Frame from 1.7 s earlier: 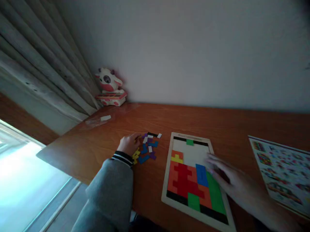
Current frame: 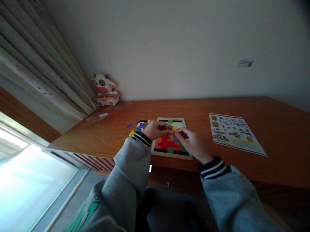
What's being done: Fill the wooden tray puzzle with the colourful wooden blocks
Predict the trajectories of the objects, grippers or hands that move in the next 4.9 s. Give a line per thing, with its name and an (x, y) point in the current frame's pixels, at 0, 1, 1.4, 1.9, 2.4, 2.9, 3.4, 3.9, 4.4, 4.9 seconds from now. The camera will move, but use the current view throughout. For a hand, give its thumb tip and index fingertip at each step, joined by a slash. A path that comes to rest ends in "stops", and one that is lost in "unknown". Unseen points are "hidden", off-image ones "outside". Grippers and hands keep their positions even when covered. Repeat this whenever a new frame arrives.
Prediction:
yellow wooden block: (175, 130) (191, 134) (190, 132) (189, 129) (183, 123) (186, 123) (184, 125) stops
yellow wooden block: (173, 129) (178, 128) (176, 127) (173, 127) (168, 125) (163, 121) (164, 123) stops
left hand: (174, 135)/(174, 131) (178, 127)/(175, 125) (178, 128)/(174, 124) (174, 128)/(171, 126) (170, 126)/(168, 122) (163, 121)/(160, 119) (164, 123)/(161, 121) stops
right hand: (175, 133)/(173, 134) (191, 135)/(190, 135) (190, 134)/(188, 133) (190, 129)/(188, 127) (185, 122)/(184, 119) (189, 121)/(186, 118) (186, 122)/(183, 119) (185, 122)/(182, 120) stops

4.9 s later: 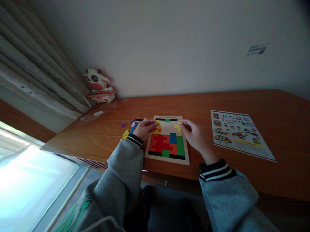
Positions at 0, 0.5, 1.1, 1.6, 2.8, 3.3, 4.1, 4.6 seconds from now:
right hand: (180, 125)/(177, 121) (180, 125)/(177, 121) (180, 126)/(176, 122) (179, 126)/(176, 122) (180, 130)/(177, 128) (178, 131)/(176, 130) (178, 131)/(177, 130) (174, 132)/(176, 128)

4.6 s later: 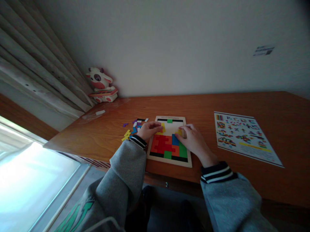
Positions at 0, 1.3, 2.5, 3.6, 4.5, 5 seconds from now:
yellow wooden block: (163, 128) (163, 118) (175, 130) (178, 132) (177, 131) (175, 131)
left hand: (164, 129)/(161, 126) (163, 118)/(160, 113) (170, 127)/(173, 126) (171, 134)/(178, 132) (167, 134)/(175, 132) (139, 126)/(141, 122)
right hand: (176, 133)/(178, 129) (174, 122)/(171, 118) (179, 127)/(176, 126) (182, 131)/(182, 126) (182, 131)/(182, 127) (183, 129)/(182, 129)

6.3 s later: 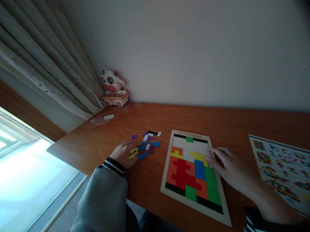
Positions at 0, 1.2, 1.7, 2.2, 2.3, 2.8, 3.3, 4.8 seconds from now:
yellow wooden block: (135, 151) (130, 147) (128, 154) (129, 155) (129, 154) (131, 152) (144, 153) (211, 147)
yellow wooden block: (133, 156) (131, 153) (127, 157) (127, 157) (128, 156) (128, 155) (141, 155) (175, 135)
left hand: (136, 155)/(143, 146) (133, 146)/(135, 143) (132, 154)/(135, 151) (133, 156)/(135, 152) (133, 156)/(136, 151) (133, 155)/(134, 150) (145, 158)/(147, 151) (174, 137)/(175, 137)
right hand: (208, 156)/(206, 153) (207, 156)/(208, 149) (207, 156)/(208, 149) (206, 157)/(208, 150) (207, 156)/(208, 149) (207, 156)/(208, 150) (206, 157)/(208, 150) (213, 150)/(211, 148)

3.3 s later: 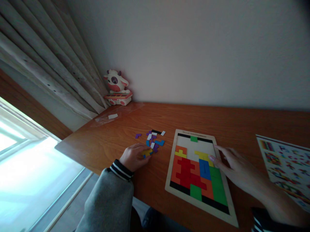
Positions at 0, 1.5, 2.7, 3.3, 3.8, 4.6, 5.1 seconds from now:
yellow wooden block: (148, 151) (217, 146) (209, 147) (217, 147) (202, 148) (197, 151) (149, 136)
yellow wooden block: (146, 153) (180, 134) (184, 139) (185, 142) (192, 146) (182, 152) (149, 139)
left hand: (149, 156)/(151, 149) (178, 136)/(180, 135) (179, 140)/(181, 139) (180, 143)/(183, 143) (194, 148)/(195, 146) (199, 156)/(199, 152) (146, 137)/(146, 138)
right hand: (212, 157)/(213, 150) (219, 149)/(217, 147) (215, 151)/(211, 149) (224, 151)/(218, 149) (213, 151)/(208, 148) (202, 155)/(199, 152) (208, 151)/(204, 146)

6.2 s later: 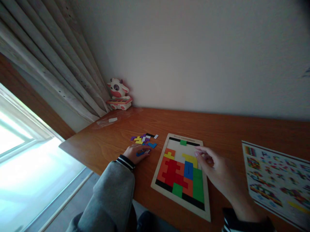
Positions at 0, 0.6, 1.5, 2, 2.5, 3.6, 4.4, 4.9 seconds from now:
purple wooden block: (148, 151) (148, 151) (148, 151) (148, 151) (149, 151) (152, 151) (193, 153) (204, 156)
left hand: (148, 153)/(150, 149) (145, 148)/(146, 143) (149, 149)/(151, 147) (155, 157)/(154, 149) (155, 151)/(155, 148) (157, 153)/(155, 147) (185, 158)/(188, 154) (175, 148)/(180, 146)
right hand: (197, 153)/(195, 150) (198, 154)/(196, 151) (199, 154)/(196, 152) (199, 155)/(196, 154) (198, 155)/(196, 154) (197, 155)/(195, 154) (191, 153)/(186, 152) (206, 156)/(205, 151)

